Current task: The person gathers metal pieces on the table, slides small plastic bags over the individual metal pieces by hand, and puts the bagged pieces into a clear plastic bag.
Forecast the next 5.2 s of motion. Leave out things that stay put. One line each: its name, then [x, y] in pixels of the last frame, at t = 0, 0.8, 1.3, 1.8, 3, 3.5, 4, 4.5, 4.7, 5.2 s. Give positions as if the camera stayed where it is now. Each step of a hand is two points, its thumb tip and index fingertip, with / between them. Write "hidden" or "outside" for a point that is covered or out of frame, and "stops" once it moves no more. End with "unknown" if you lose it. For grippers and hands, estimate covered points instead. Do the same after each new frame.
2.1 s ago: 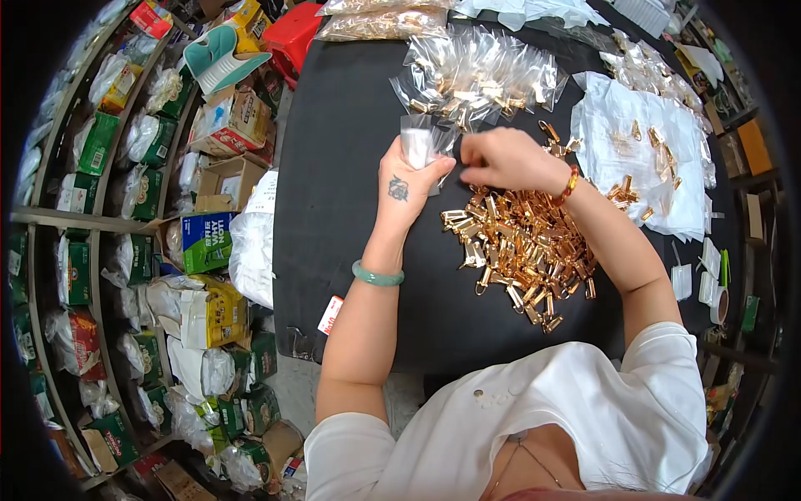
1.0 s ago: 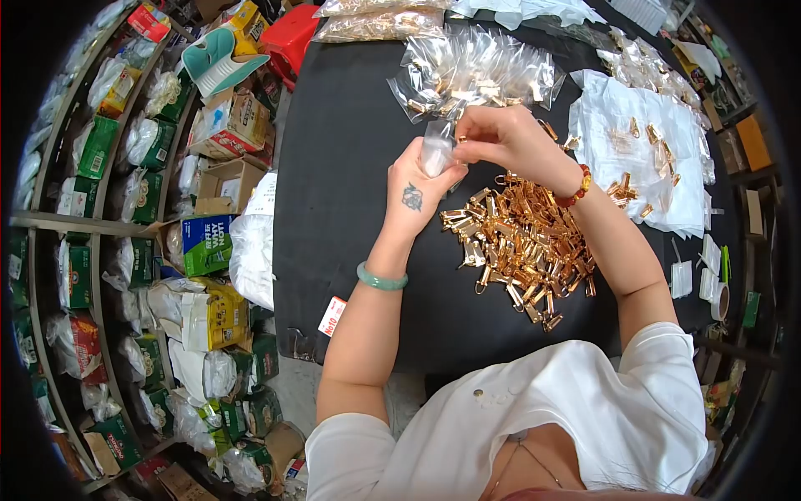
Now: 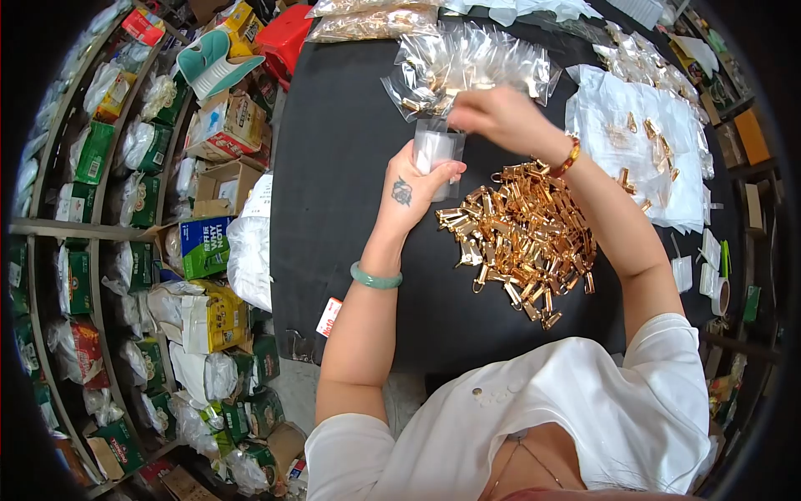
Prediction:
gold metal clip: hidden hidden hidden [477, 127] [466, 169] hidden hidden hidden hidden hidden
small clear plastic bag: hidden [447, 141] [449, 143] [455, 142] [460, 153] hidden hidden hidden hidden hidden
gold metal clip: hidden hidden hidden hidden hidden hidden hidden hidden [508, 164] [475, 130]
right hand: [455, 118]/[468, 118] [522, 186]/[522, 181] [500, 180]/[504, 175] [490, 128]/[488, 120] [462, 145]/[469, 138] [469, 113]/[471, 102] [520, 182]/[516, 173] [508, 171]/[502, 165] [499, 158]/[494, 151] [481, 112]/[476, 116]

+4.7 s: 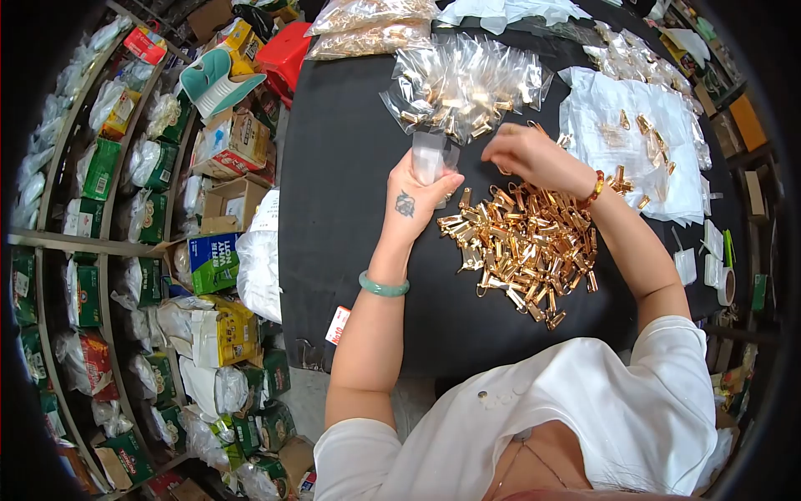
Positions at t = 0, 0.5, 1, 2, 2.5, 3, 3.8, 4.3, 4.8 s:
gold metal clip: [504, 169] [469, 138] [460, 151] hidden hidden hidden hidden hidden hidden
gold metal clip: hidden hidden hidden hidden [495, 195] [476, 143] [468, 178] hidden hidden
small clear plastic bag: hidden hidden hidden hidden [445, 151] [456, 153] [467, 162] hidden hidden
right hand: [495, 164]/[490, 158] [472, 120]/[469, 124] [462, 137]/[460, 134] [450, 147]/[457, 138] [507, 198]/[508, 189] [491, 136]/[488, 127] [479, 145]/[478, 139] [450, 165]/[455, 153] [536, 125]/[540, 121]

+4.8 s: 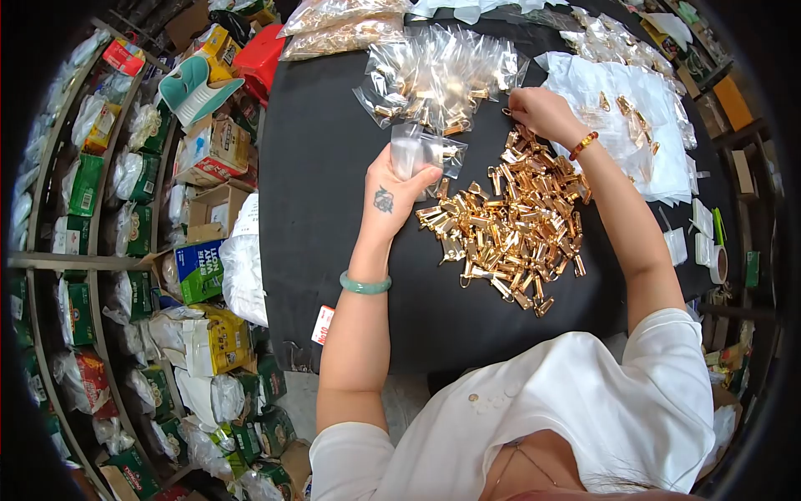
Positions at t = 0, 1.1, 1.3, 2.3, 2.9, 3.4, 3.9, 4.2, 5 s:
stack of small clear plastic bags: [412, 153] [415, 158] [387, 161] [399, 158] [393, 151] [399, 153] [408, 156] [401, 161] [399, 156]
gold metal clip: [509, 111] [439, 152] [478, 141] hidden hidden hidden hidden hidden hidden
small clear plastic bag: [441, 153] [442, 153] [466, 143] hidden hidden hidden hidden hidden hidden
gold metal clip: hidden hidden hidden hidden [439, 190] [445, 129] [430, 160] [453, 145] hidden
small clear plastic bag: hidden hidden hidden hidden [407, 140] [418, 144] [427, 157] [449, 137] hidden
left hand: [438, 171]/[425, 156] [438, 170]/[424, 152] [408, 164]/[400, 149] [422, 161]/[415, 152] [418, 157]/[408, 149] [427, 162]/[416, 152] [435, 169]/[421, 150] [419, 180]/[412, 155] [425, 165]/[413, 153]
right hand: [513, 111]/[516, 107] [446, 140]/[452, 136] [450, 127]/[459, 122] [413, 142]/[418, 132] [447, 193]/[452, 182] [457, 126]/[450, 118] [428, 150]/[428, 142] [445, 115]/[447, 110] [468, 172]/[471, 158]

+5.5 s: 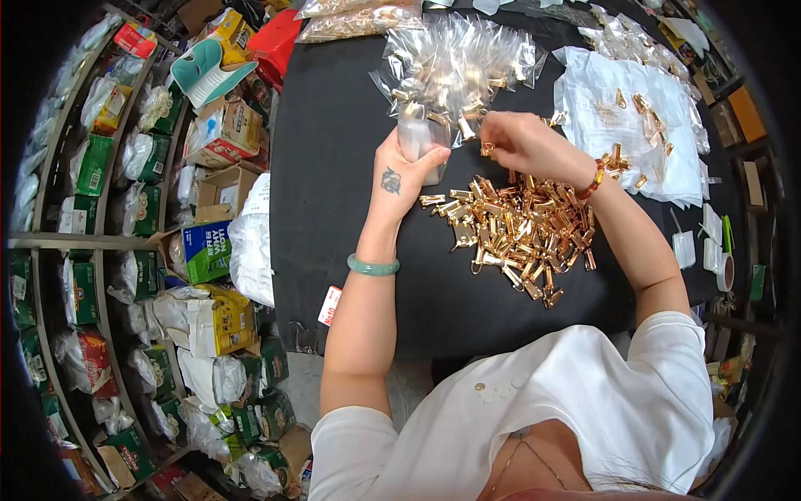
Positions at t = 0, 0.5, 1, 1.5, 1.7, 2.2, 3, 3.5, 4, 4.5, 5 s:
gold metal clip: [487, 149] [483, 109] [474, 111] [443, 137] [450, 148] [462, 140] hidden hidden hidden hidden hidden
small clear plastic bag: [436, 129] [448, 131] [450, 136] [441, 134] [447, 137] [461, 128] hidden hidden hidden hidden hidden
gold metal clip: hidden hidden hidden hidden hidden hidden hidden [458, 185] [446, 176] [460, 115] [450, 120]
left hand: [448, 149]/[434, 139] [458, 158]/[446, 143] [461, 160]/[454, 140] [459, 159]/[451, 139] [453, 160]/[448, 138] [426, 149]/[428, 131] [447, 151]/[438, 135] [445, 148]/[434, 138] [442, 149]/[429, 139] [449, 152]/[439, 137] [450, 154]/[438, 139]
right hand: [494, 151]/[492, 142] [481, 110]/[480, 99] [474, 106]/[470, 94] [452, 138]/[452, 125] [462, 137]/[465, 127] [472, 112]/[478, 95] [447, 139]/[458, 132] [480, 193]/[488, 181] [455, 179]/[463, 166] [467, 117]/[463, 107] [462, 119]/[462, 109]

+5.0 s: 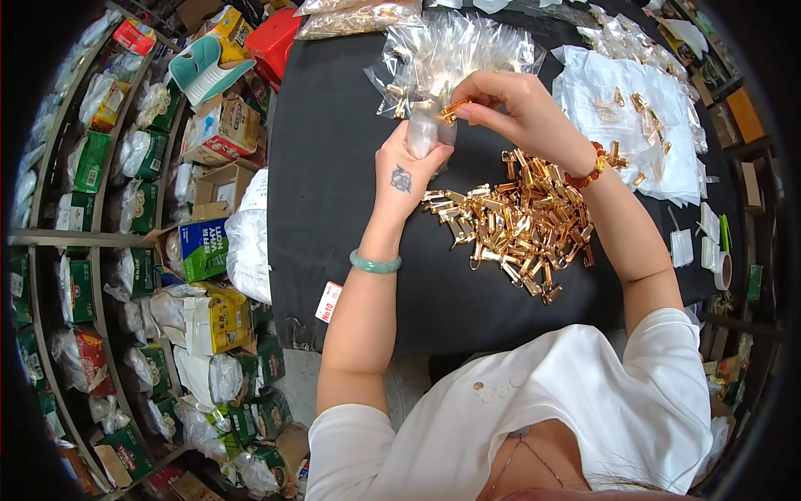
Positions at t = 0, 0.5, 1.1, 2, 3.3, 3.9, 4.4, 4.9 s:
gold metal clip: [449, 114] [446, 131] [466, 116] hidden hidden hidden hidden hidden
small clear plastic bag: [442, 128] [442, 134] [464, 104] hidden hidden hidden hidden hidden
gold metal clip: hidden hidden hidden [492, 150] [469, 129] hidden hidden hidden
small clear plastic bag: hidden hidden hidden [444, 135] [468, 116] hidden hidden hidden
right hand: [461, 113]/[461, 103] [452, 131]/[451, 120] [466, 71]/[470, 64] [498, 156]/[498, 146] [471, 95]/[473, 95] [438, 113]/[452, 104] [447, 126]/[459, 120] [499, 150]/[505, 144]

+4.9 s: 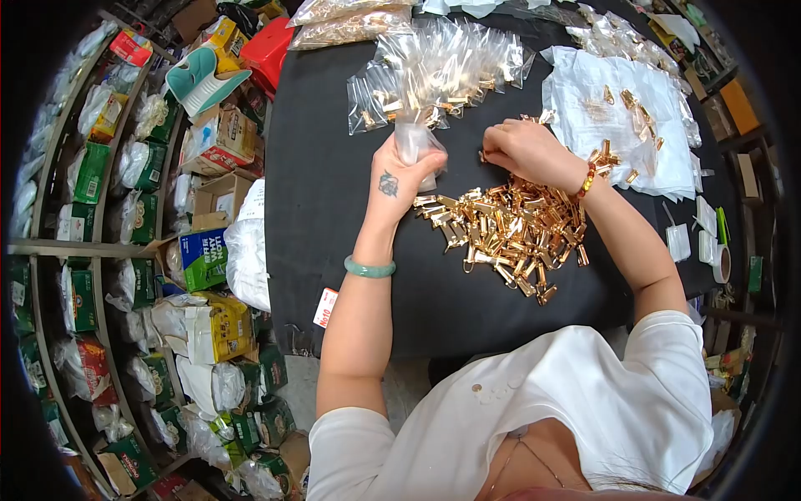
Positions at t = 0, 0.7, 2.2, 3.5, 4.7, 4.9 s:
gold metal clip: [483, 157] [446, 145] hidden hidden hidden hidden
gold metal clip: hidden hidden [475, 179] [449, 141] stops
right hand: [489, 154]/[495, 147] [457, 138]/[455, 130] [484, 178]/[487, 169] [461, 139]/[461, 132] stops

